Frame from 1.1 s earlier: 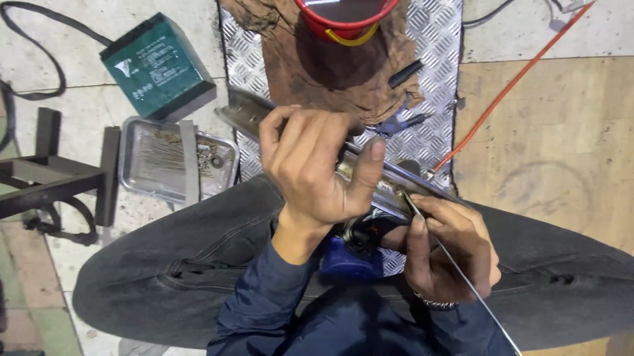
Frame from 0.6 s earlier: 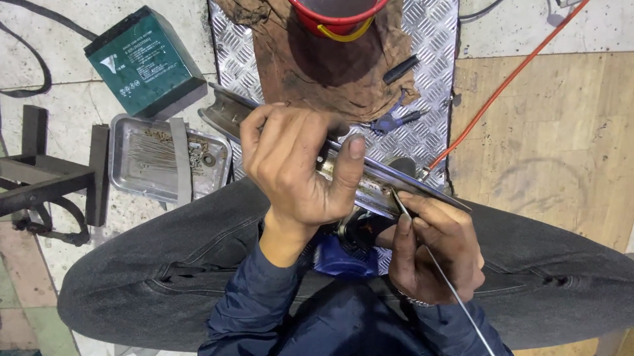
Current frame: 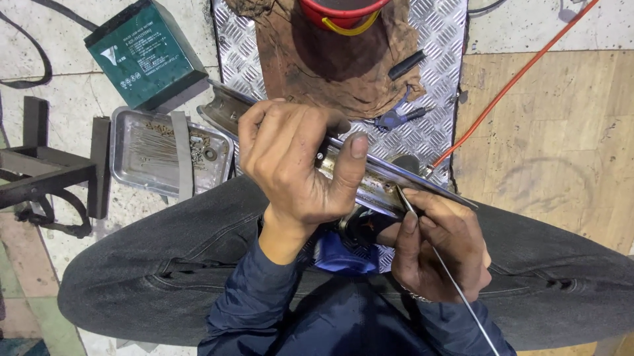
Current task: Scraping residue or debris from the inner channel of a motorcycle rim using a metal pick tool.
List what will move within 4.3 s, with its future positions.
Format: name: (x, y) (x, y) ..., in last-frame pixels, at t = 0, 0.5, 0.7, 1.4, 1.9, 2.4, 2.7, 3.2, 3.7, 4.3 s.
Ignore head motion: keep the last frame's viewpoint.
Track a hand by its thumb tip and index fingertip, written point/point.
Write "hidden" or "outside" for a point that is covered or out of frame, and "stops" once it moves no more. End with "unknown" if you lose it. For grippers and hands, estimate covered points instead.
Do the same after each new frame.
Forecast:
chrome motorcycle wheel rim: (339, 158) (340, 167) (338, 167) (323, 168) (312, 196) (315, 196) (317, 181) (332, 179) (326, 175) (322, 177)
long thin metal pick: (449, 274) (460, 284) (454, 283) (421, 295) (417, 297) (415, 297) (259, 255) (280, 248) (300, 279) (287, 272)
left hand: (358, 139)/(344, 134) (359, 143)/(345, 142) (362, 143)/(345, 140) (434, 295)/(431, 293) (418, 310)/(411, 300) (418, 301)/(421, 290) (309, 228)/(295, 231) (347, 218)/(341, 220) (351, 225)/(346, 226) (344, 217)/(344, 224)
right hand: (410, 213)/(428, 222) (413, 218)/(428, 231) (412, 214)/(424, 228) (407, 213)/(411, 192) (393, 253)/(374, 224) (429, 289)/(378, 221) (358, 227)/(391, 173) (366, 230)/(384, 173) (365, 221)/(384, 170) (364, 220)/(382, 169)

